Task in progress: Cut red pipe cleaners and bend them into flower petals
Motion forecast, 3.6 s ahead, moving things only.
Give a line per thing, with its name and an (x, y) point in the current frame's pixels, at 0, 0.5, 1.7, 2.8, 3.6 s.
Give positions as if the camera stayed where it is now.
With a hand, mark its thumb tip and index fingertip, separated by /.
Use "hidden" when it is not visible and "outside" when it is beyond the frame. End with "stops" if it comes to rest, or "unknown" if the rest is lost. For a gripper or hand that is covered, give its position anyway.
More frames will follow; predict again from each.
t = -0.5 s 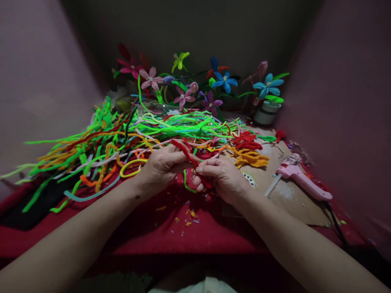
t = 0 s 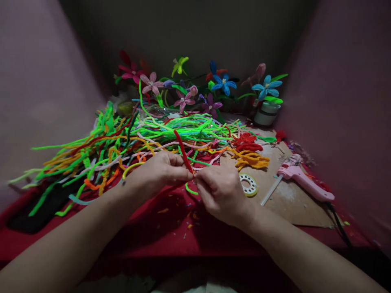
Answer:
left hand: (193, 177)/(188, 183) (197, 170)/(198, 168) (191, 164)/(193, 167) (196, 163)/(193, 170) (197, 158)/(192, 169)
right hand: (198, 180)/(197, 189) (198, 170)/(199, 178) (196, 172)/(198, 180) (191, 170)/(196, 178) (191, 175)/(191, 187)

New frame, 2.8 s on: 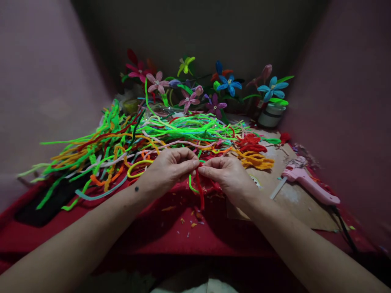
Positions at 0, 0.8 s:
right hand: (197, 168)/(201, 177) (196, 174)/(196, 186)

